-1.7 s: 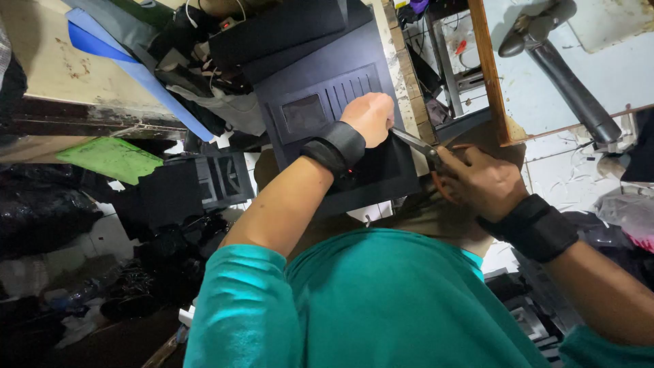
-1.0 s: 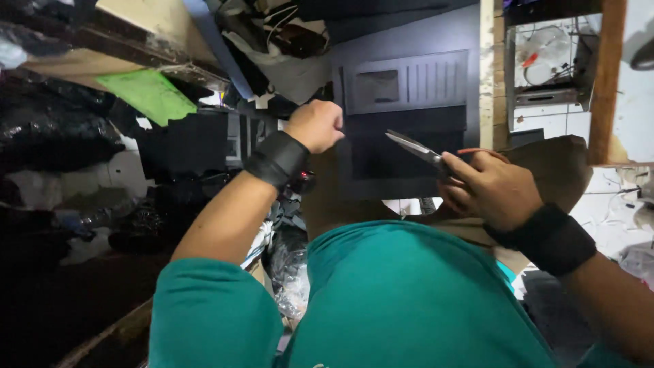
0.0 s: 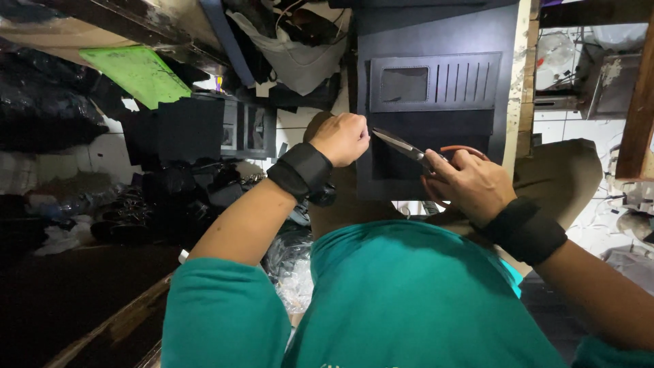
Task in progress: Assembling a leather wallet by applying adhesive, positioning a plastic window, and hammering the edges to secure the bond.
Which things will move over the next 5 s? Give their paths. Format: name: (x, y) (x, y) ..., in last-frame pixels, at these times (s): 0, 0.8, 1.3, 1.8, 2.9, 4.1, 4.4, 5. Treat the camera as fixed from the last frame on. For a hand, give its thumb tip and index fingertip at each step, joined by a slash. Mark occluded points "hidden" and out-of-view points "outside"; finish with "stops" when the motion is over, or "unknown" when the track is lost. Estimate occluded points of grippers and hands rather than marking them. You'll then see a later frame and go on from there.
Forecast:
orange-handled scissors: (427, 159) (603, 190) outside outside outside stops
black leather wallet panel with card slots: (434, 100) (434, 100) (431, 92) (445, 96) (400, 103) (424, 105) (421, 98) (421, 95)
left hand: (363, 131)/(351, 141) (358, 71)/(349, 52) (369, 54)/(344, 31) (379, 49)/(347, 56) (330, 159)/(334, 165) (362, 161)/(360, 157) (436, 156)/(451, 137) (443, 138)/(477, 129)
right hand: (431, 179)/(425, 150) (578, 206)/(623, 166) outside outside outside outside outside outside

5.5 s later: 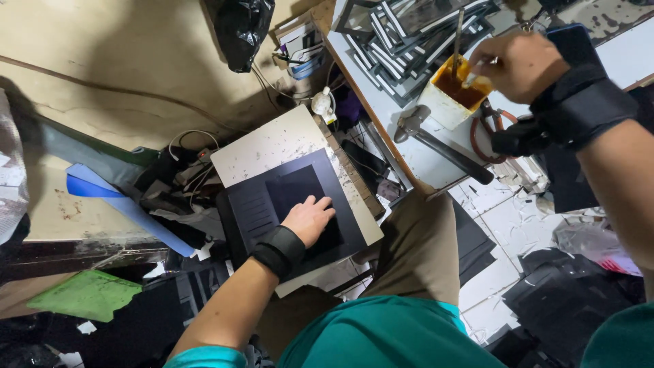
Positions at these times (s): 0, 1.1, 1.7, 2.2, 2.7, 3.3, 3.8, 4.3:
small white glue applicator: (473, 74) (446, 131) (331, 158) (330, 156) (333, 162) (349, 201) (359, 234) (374, 224)
left hand: (322, 218)/(330, 215) (317, 217)/(326, 214) (321, 217)/(324, 217) (323, 216)/(324, 219) (322, 216)/(325, 218) (322, 211)/(327, 212) (319, 228)/(329, 210) (326, 230)/(321, 189)
right hand: (478, 66)/(477, 65) (445, 118)/(441, 115) (326, 154)/(324, 155) (325, 152)/(322, 152) (328, 158)/(326, 157) (344, 201)/(342, 197) (358, 235)/(354, 234) (367, 225)/(366, 218)

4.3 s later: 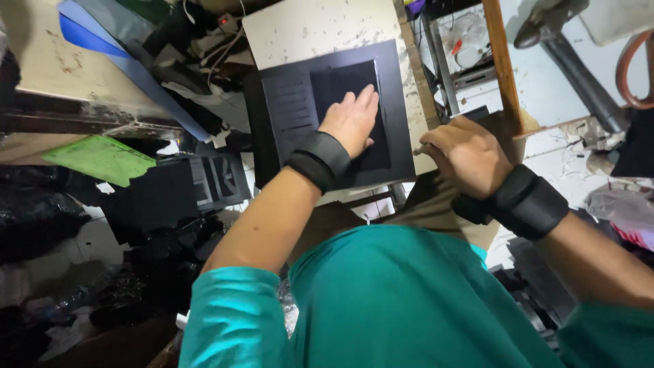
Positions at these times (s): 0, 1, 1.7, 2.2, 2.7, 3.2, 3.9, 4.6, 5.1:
black leather wallet panel with card slots: (325, 118) (325, 118) (325, 118) (325, 118) (324, 120) (326, 118) (324, 128) (332, 78) (288, 44)
small white glue applicator: (421, 150) (637, 56) outside (542, 14) outside outside outside stops
left hand: (365, 145)/(373, 94) (380, 154)/(381, 69) (362, 129)/(359, 53) (282, 150)/(242, 133) (291, 160)/(260, 139) (298, 160)/(278, 157) (290, 148)/(282, 142) (294, 52)/(307, 42) (298, 81)/(297, 55)
right hand: (424, 150)/(424, 142) (587, 84)/(597, 71) (645, 85)/(653, 77) (521, 37)/(523, 26) outside outside (416, 56)/(395, 57) (416, 97)/(437, 103) outside

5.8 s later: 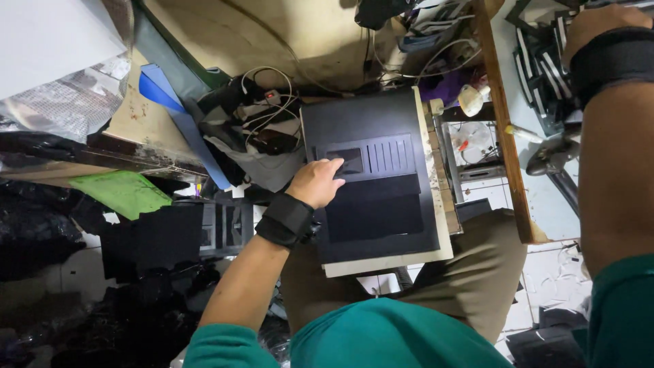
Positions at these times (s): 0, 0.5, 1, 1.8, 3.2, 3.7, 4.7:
clear plastic window with black border: hidden hidden hidden (380, 202) (369, 213) (369, 211) (368, 208)
left hand: (341, 182)/(341, 164) (350, 178)/(349, 158) (342, 147)/(356, 151) (360, 183)/(361, 169) (365, 187)/(368, 185) stops

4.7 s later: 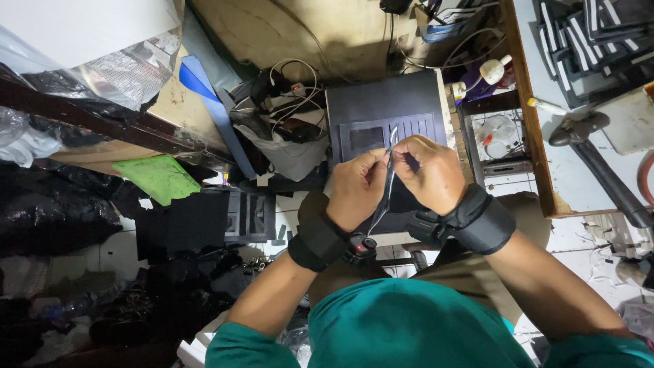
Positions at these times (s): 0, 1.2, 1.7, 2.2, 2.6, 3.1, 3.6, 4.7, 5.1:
clear plastic window with black border: (386, 182) (369, 149) (366, 152) (369, 152) (366, 151) (320, 143) (367, 138) (351, 138) (355, 143)
long white tape backing strip: hidden (394, 146) (393, 145) (396, 144) (393, 152) (446, 211) hidden hidden hidden
short white tape backing strip: hidden (372, 212) (374, 216) (379, 215) (373, 213) (338, 191) (385, 203) (405, 166) (409, 169)
left hand: (384, 158)/(391, 156) (376, 173)/(372, 142) (386, 195)/(388, 176) (384, 195)/(393, 179) (374, 194)/(383, 179) (337, 174)/(338, 167) (392, 184)/(396, 164) (397, 194)/(393, 166) (394, 191)/(390, 164)
right hand: (397, 154)/(394, 154) (400, 198)/(404, 177) (403, 194)/(400, 190) (403, 193)/(402, 194) (411, 191)/(409, 188) (459, 240)/(457, 245) (406, 194)/(411, 170) (400, 194)/(397, 194) (407, 193)/(404, 192)

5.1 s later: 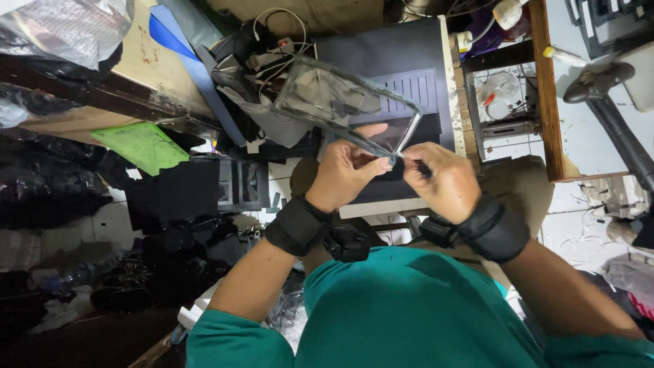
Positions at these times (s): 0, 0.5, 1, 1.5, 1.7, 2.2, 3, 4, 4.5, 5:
clear plastic window with black border: (347, 107) (349, 119) (427, 151) (472, 172) (454, 179) (413, 177) (394, 181) (390, 184) (390, 185) (393, 179)
left hand: (391, 160)/(387, 129) (377, 159)/(372, 128) (375, 159)/(366, 162) (326, 148)/(318, 129) (326, 149)/(318, 129) (344, 168)/(346, 161) (344, 173)/(339, 180) (341, 175)/(339, 180) (340, 174)/(338, 179) (341, 168)/(335, 179)
right hand: (405, 161)/(402, 160) (438, 211)/(452, 222) (473, 163)/(481, 157) (522, 180)/(530, 174) (497, 182)/(504, 178) (460, 172)/(463, 166) (449, 170)/(451, 158) (446, 169)/(440, 159) (449, 175)/(440, 159) (451, 169)/(445, 154)

